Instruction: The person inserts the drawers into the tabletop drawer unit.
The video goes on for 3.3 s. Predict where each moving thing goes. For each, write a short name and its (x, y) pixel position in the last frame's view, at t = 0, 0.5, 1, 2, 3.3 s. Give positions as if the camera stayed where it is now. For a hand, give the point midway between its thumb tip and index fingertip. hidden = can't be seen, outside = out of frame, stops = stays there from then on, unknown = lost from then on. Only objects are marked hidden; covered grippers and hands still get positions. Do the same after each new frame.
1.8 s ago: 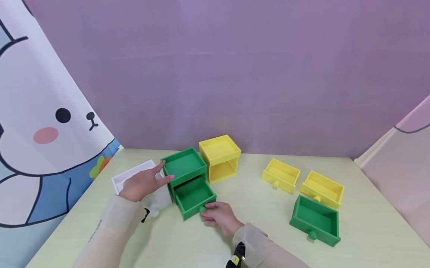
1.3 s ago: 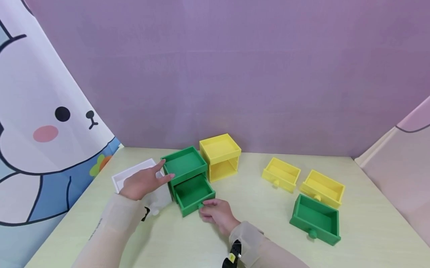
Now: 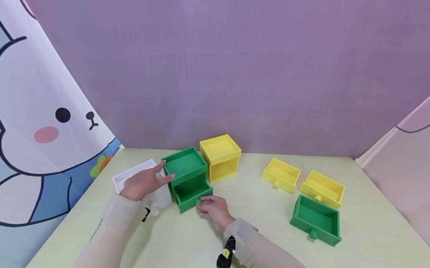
right hand: (196, 204) (195, 201) (194, 198) (192, 195) (278, 237)

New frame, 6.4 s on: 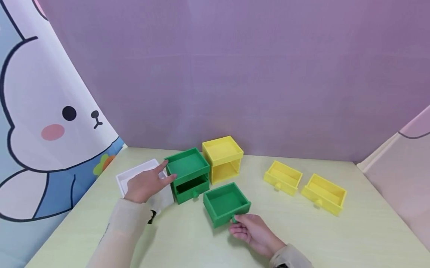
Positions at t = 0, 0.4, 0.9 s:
green drawer: (226, 204) (207, 197) hidden
right hand: (230, 222) (210, 213) unknown

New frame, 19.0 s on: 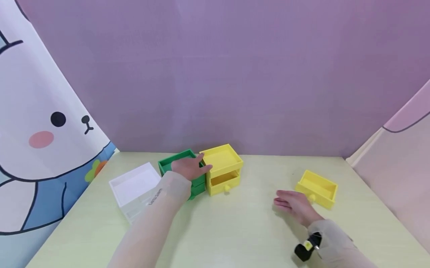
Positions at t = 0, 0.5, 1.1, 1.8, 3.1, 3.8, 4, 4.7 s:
yellow drawer: (317, 188) (317, 188) (317, 188) (316, 189) (268, 188) (246, 196) (240, 196) (233, 190)
right hand: (275, 194) (301, 202) (313, 198) (312, 199) (273, 201) (253, 208) (247, 208) (239, 202)

